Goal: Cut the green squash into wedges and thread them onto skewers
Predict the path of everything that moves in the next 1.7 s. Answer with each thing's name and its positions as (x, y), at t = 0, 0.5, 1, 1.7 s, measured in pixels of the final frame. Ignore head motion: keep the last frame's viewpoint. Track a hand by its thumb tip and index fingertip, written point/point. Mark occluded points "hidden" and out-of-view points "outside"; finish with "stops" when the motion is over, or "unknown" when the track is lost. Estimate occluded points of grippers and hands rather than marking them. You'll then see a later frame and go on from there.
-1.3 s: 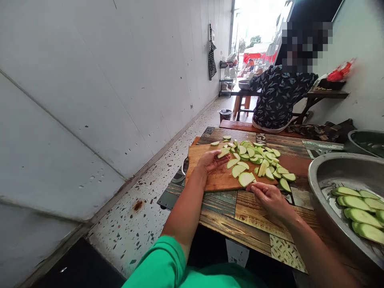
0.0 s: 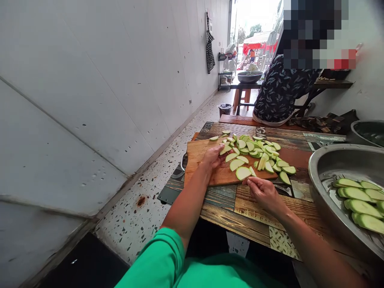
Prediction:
skewer of green squash slices: (236, 164) (237, 164) (237, 163) (254, 153)
green squash slice: (226, 150) (226, 150) (230, 152) (245, 138)
left hand: (224, 146)/(227, 144) (226, 147)/(228, 145) (228, 147)/(229, 146) (214, 142)/(221, 144)
right hand: (246, 180)/(243, 186) (246, 180)/(244, 187) (246, 179)/(245, 188) (271, 181)/(264, 188)

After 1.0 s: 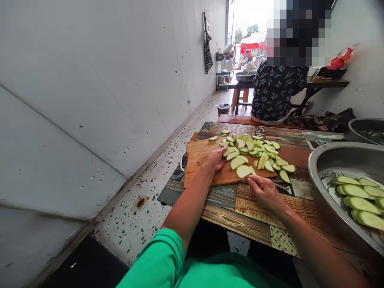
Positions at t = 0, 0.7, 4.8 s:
skewer of green squash slices: (237, 162) (258, 152) outside
green squash slice: (230, 151) (245, 137) hidden
left hand: (228, 147)/(229, 146) (213, 141)/(221, 143) (217, 139)/(223, 148)
right hand: (246, 179)/(246, 187) (272, 179)/(264, 187) (247, 177)/(241, 177)

